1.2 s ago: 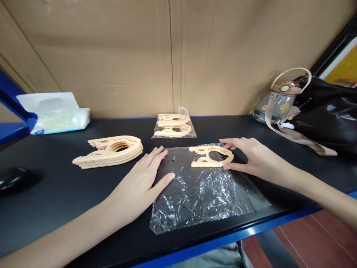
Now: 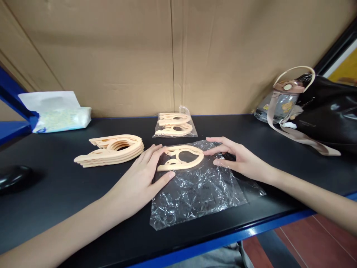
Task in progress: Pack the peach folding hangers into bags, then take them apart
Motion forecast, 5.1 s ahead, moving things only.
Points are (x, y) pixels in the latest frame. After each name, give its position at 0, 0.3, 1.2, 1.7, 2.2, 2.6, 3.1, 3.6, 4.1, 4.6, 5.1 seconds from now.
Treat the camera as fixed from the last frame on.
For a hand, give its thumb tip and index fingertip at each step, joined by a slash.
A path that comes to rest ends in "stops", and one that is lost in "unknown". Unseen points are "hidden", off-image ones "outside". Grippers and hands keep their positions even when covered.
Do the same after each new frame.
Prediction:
peach folding hanger: (112, 147) (112, 147) (109, 147) (118, 133) (249, 149) (238, 171) (243, 169) (217, 176) (209, 180) (189, 193) (188, 194)
left hand: (174, 172)/(167, 150) (172, 171)/(165, 145) (174, 175)/(169, 146) (173, 176)/(167, 147) (175, 175)/(171, 147) (176, 179)/(172, 149) (178, 183)/(174, 151) (179, 188)/(175, 150) (177, 189)/(175, 150) (179, 191)/(177, 154) (179, 183)/(177, 154)
right hand: (214, 161)/(206, 140) (215, 164)/(202, 143) (111, 159)/(104, 134) (125, 143)/(113, 113) (252, 161)/(235, 129) (251, 182)/(226, 153) (254, 181)/(227, 149) (230, 190)/(210, 154) (232, 179)/(215, 152) (217, 190)/(207, 161) (214, 203)/(197, 157)

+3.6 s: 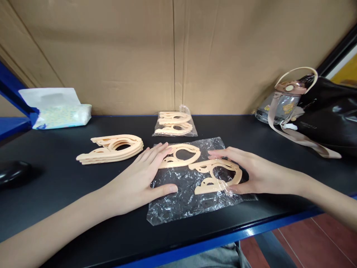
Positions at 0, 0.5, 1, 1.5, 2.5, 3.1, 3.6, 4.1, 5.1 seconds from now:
peach folding hanger: (216, 176) (208, 180) (187, 192) (186, 193) (182, 195) (181, 190) stops
peach folding hanger: (112, 147) (112, 147) (112, 147) (112, 147) (112, 147) (112, 147) (112, 147) (112, 147) (164, 118)
left hand: (178, 187)/(175, 149) (176, 188)/(174, 149) (177, 190)/(176, 153) (178, 182)/(177, 153) (172, 175)/(177, 153) (172, 173)/(176, 154) (173, 169)/(175, 151) (175, 171)/(173, 150) (170, 165)/(173, 148)
right hand: (229, 191)/(209, 154) (231, 179)/(214, 152) (216, 190)/(207, 160) (212, 203)/(196, 156) (213, 206)/(191, 184) (204, 206)/(195, 181) (232, 152)/(230, 162) (166, 132)/(161, 132) (173, 133)/(158, 101)

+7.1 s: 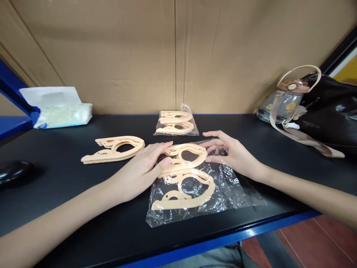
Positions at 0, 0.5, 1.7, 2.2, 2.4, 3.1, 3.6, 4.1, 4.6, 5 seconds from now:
peach folding hanger: (115, 148) (115, 148) (115, 148) (112, 150) (113, 150) (231, 135) (251, 180) (219, 189) (195, 190) (187, 189)
left hand: (172, 158)/(173, 144) (172, 173)/(173, 145) (173, 167)/(182, 151) (174, 167)/(180, 151) (175, 168)/(180, 152) (177, 173)/(183, 150) (184, 231)/(197, 163) (185, 223)/(196, 162) (183, 216)/(194, 164) (184, 212)/(195, 165)
right hand: (206, 160)/(203, 137) (203, 161)/(200, 139) (230, 124)/(216, 116) (107, 164)/(102, 136) (112, 163)/(103, 139) (229, 147)/(219, 115) (258, 196)/(233, 154) (248, 202)/(219, 159) (227, 194)/(210, 165) (218, 192)/(202, 165)

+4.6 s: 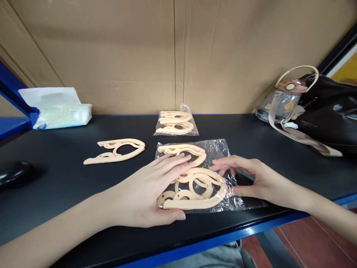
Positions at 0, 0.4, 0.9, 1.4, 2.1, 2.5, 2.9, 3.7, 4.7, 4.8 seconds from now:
clear plastic bag: (200, 177) (199, 176) (199, 176) (202, 181) (202, 181) (202, 181) (195, 176) (189, 177) stops
peach folding hanger: (195, 189) (187, 189) (177, 190) stops
peach folding hanger: (117, 151) (117, 151) (117, 151) (117, 151) (131, 128) (203, 125) (250, 150) (199, 162) (181, 162) (181, 162)
left hand: (184, 215)/(194, 164) (184, 211)/(195, 164) (184, 211)/(197, 165) (184, 215)/(197, 167) (183, 213)/(195, 165) (184, 204)/(191, 156) (173, 167)/(177, 147) (180, 178)/(179, 146) stops
right hand: (227, 193)/(210, 165) (218, 191)/(202, 164) (217, 188)/(201, 155) (151, 151)/(147, 129) (134, 144)/(121, 112) (206, 139)/(199, 102) (251, 162)/(240, 126) (207, 182)/(197, 136) (209, 162)/(202, 135) (210, 159)/(202, 133)

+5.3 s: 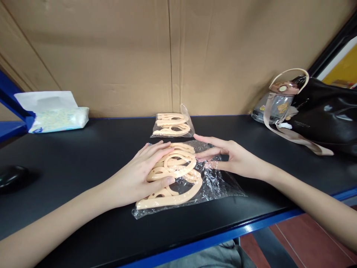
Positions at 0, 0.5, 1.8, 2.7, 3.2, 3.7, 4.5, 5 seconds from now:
clear plastic bag: (186, 178) (192, 174) (184, 169) (182, 172) (178, 179) (178, 178) (197, 123) (171, 120)
left hand: (174, 180)/(177, 149) (183, 204)/(198, 174) (209, 184)/(227, 174) (204, 208)/(205, 200) (213, 248)/(220, 204) (135, 185)/(139, 165) (196, 121)/(185, 98) (167, 117)/(163, 113)
right hand: (208, 166)/(194, 136) (212, 149)/(211, 131) (189, 162)/(176, 147) (187, 160)/(176, 148) (182, 165)/(172, 144) (202, 178)/(195, 138) (206, 161)/(205, 118) (175, 130)/(173, 116)

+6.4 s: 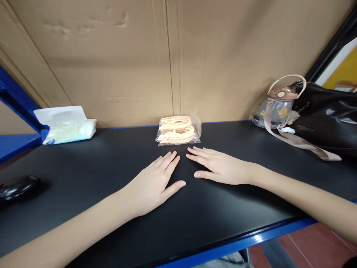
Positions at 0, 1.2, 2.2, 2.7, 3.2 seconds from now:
clear plastic bag: (178, 128) (178, 128) (179, 128) (179, 127) (187, 136)

